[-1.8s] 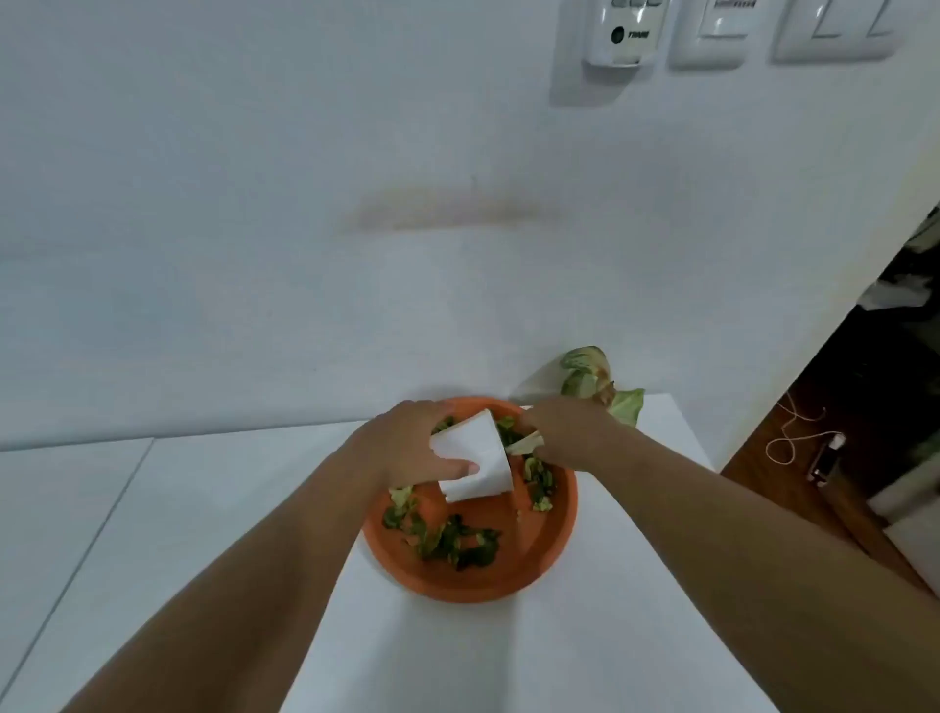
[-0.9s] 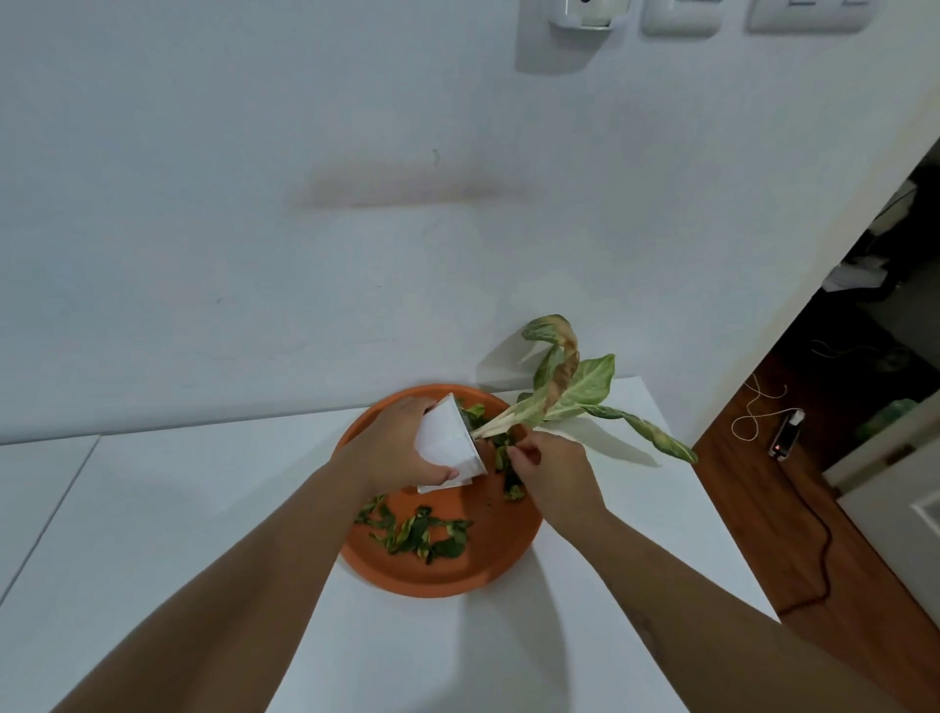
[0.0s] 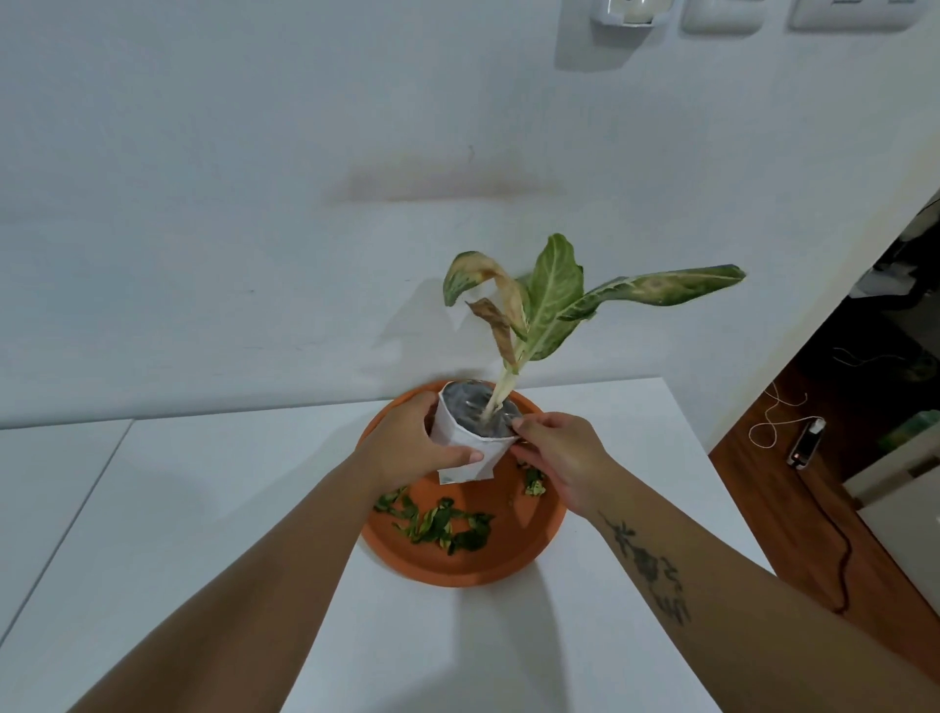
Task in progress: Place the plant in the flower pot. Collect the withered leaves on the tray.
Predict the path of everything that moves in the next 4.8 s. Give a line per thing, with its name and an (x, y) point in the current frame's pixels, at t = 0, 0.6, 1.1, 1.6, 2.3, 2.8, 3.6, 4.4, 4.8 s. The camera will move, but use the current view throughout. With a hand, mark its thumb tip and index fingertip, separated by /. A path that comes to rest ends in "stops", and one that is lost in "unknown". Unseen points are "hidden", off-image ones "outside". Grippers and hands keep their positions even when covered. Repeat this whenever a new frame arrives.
leafy plant in white pot: (479, 419) (461, 434) stops
bunch of withered green leaves: (442, 525) (442, 525) (442, 525) (458, 530) (461, 525) (428, 502) (434, 501) (456, 517) (486, 502)
left hand: (485, 458)/(463, 402) (439, 418)/(446, 436) (417, 424)/(424, 425) (452, 502)/(426, 451) (457, 549)/(450, 485) (430, 514)/(440, 507) (444, 488)/(448, 474) (455, 490)/(463, 480) (487, 477)/(492, 456)
right hand: (513, 422)/(513, 427) (495, 426)/(499, 420) (499, 421)/(500, 417) (502, 479)/(501, 440) (472, 555)/(462, 492) (484, 515)/(473, 511) (488, 482)/(481, 476) (503, 476)/(494, 470) (536, 467)/(522, 468)

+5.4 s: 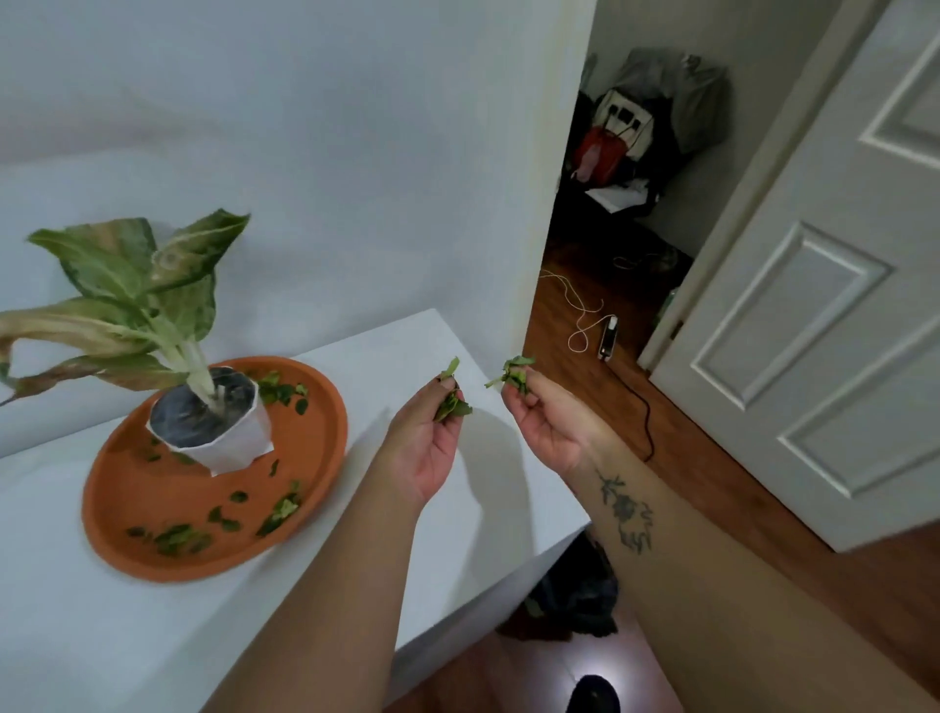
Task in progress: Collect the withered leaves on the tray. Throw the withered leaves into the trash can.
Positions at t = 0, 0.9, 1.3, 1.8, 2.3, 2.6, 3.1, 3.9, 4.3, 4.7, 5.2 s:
round orange tray: (214, 470) (214, 470) (214, 470) (214, 470) (214, 470) (214, 470) (214, 470) (214, 470) (259, 454) stops
bunch of withered green leaves: (452, 401) (605, 443) (579, 507) (562, 556) (562, 561) (562, 561) (562, 561) hidden hidden hidden hidden
bunch of withered green leaves: (220, 525) (220, 525) (220, 525) (220, 525) (220, 525) (220, 525) (220, 525) (220, 525) (268, 496) (216, 506) (231, 507)
left hand: (453, 384)/(457, 373) (613, 425)/(615, 418) (582, 491)/(583, 484) (559, 537)/(556, 539) (567, 517)/(563, 517) (571, 493)/(577, 491) (595, 398)/(597, 399) (112, 519)/(137, 531) (87, 519)/(108, 539) (94, 489)/(109, 505) (85, 515)/(101, 521)
right hand: (518, 368)/(510, 366) (646, 414)/(645, 410) (610, 481)/(612, 475) (584, 544)/(579, 544) (603, 511)/(594, 510) (615, 485)/(613, 480) (619, 385)/(615, 383) (297, 459)/(295, 469) (101, 559)/(127, 534) (198, 580)/(205, 538) (156, 576)/(161, 529)

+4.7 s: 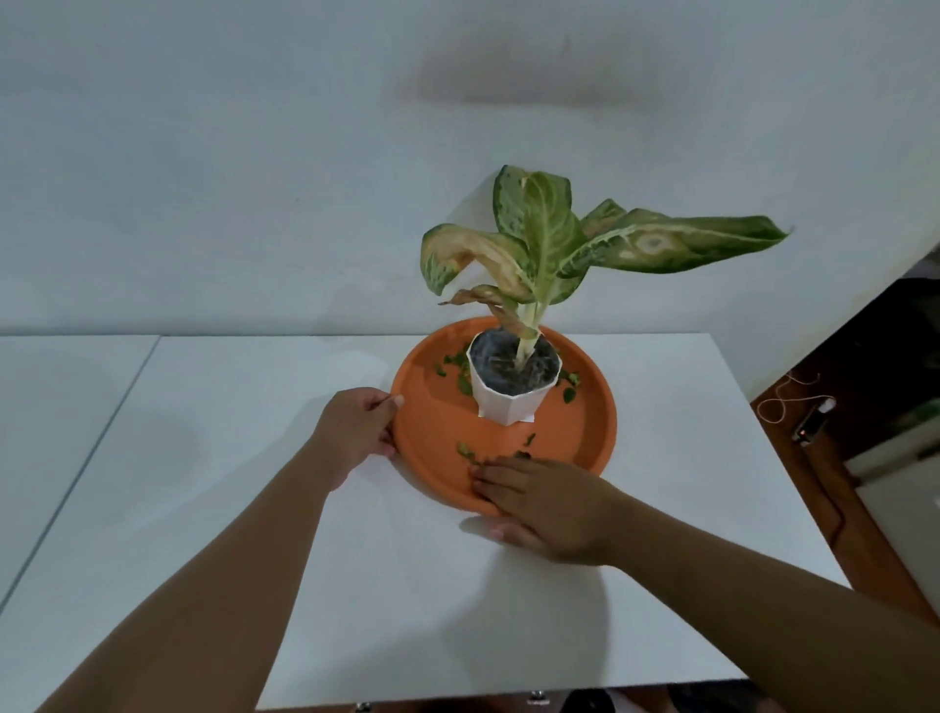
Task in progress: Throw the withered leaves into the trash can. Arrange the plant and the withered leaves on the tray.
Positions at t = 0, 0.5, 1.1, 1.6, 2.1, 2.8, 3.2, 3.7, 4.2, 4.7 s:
leafy plant in white pot: (514, 373) (514, 373) (514, 373) (514, 373) (514, 373) (514, 373) (520, 364) (494, 363) stops
bunch of withered green leaves: (505, 459) (510, 464) (515, 470) (505, 458) (520, 472) (554, 461) (572, 457) (572, 457) (533, 469) (536, 469)
left hand: (399, 395)/(401, 412) (389, 414)/(393, 423) (396, 403)/(389, 408) (390, 405)/(387, 400) (396, 406)/(385, 400) (499, 391)/(456, 336) (543, 396)/(519, 314) (527, 391)/(456, 330) (476, 455)/(462, 448) (505, 483)/(499, 448)
right hand: (490, 522)/(473, 478) (449, 498)/(439, 453) (506, 474)/(499, 436) (504, 510)/(483, 483) (527, 447)/(517, 420) (545, 431)/(537, 414) (547, 441)/(555, 392) (526, 449)/(553, 411) (510, 463)/(499, 451) (525, 469)/(510, 457)

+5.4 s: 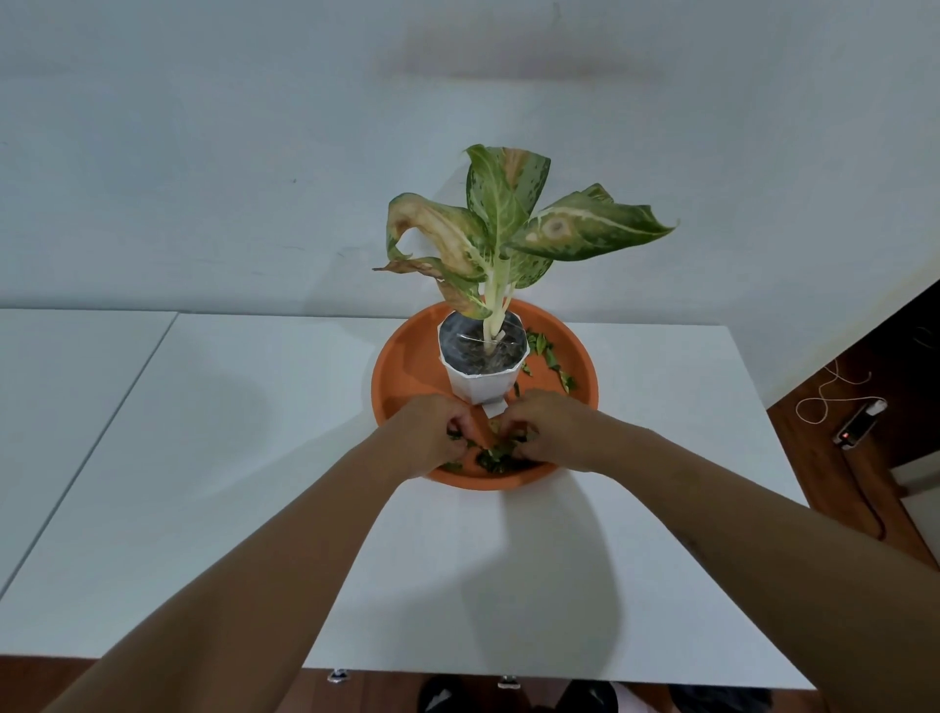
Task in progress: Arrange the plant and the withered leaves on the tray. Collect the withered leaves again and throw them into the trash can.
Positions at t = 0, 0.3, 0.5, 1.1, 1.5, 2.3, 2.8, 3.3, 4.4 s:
bunch of withered green leaves: (492, 453) (502, 442) (501, 448) (473, 439) (463, 406) (483, 410) (841, 501) outside (740, 634)
left hand: (463, 447)/(474, 444) (502, 462)/(491, 436) (470, 451)/(475, 445) (465, 449)/(474, 444) (471, 413)/(473, 403) (497, 396)/(504, 381) (708, 440)/(713, 434) outside (724, 602)/(709, 611)
right hand: (515, 451)/(499, 435) (514, 464)/(492, 409) (529, 445)/(515, 441) (509, 447)/(499, 450) (516, 404)/(516, 397) (551, 392)/(543, 390) (791, 444)/(784, 441) outside (758, 642)/(750, 632)

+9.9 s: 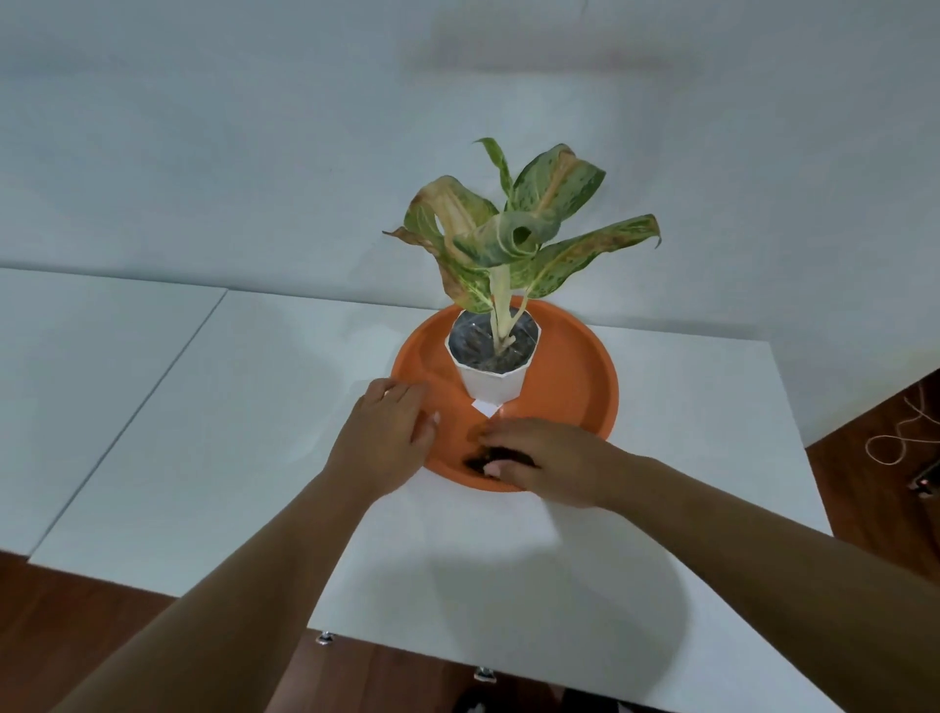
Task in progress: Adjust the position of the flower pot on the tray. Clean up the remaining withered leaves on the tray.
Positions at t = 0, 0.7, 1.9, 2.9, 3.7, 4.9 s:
bunch of green leaf scraps: (501, 460) (518, 447) (492, 433) (480, 427) (507, 424) (464, 409)
left hand: (430, 414)/(425, 402) (512, 466)/(506, 431) (475, 433)/(479, 436) (475, 441)/(474, 436) (507, 436)/(507, 430) (463, 428)/(466, 421)
right hand: (487, 461)/(475, 451) (533, 471)/(508, 422) (512, 451)/(507, 443) (549, 424)/(537, 426) (572, 412)/(563, 410) (570, 426)/(556, 427)

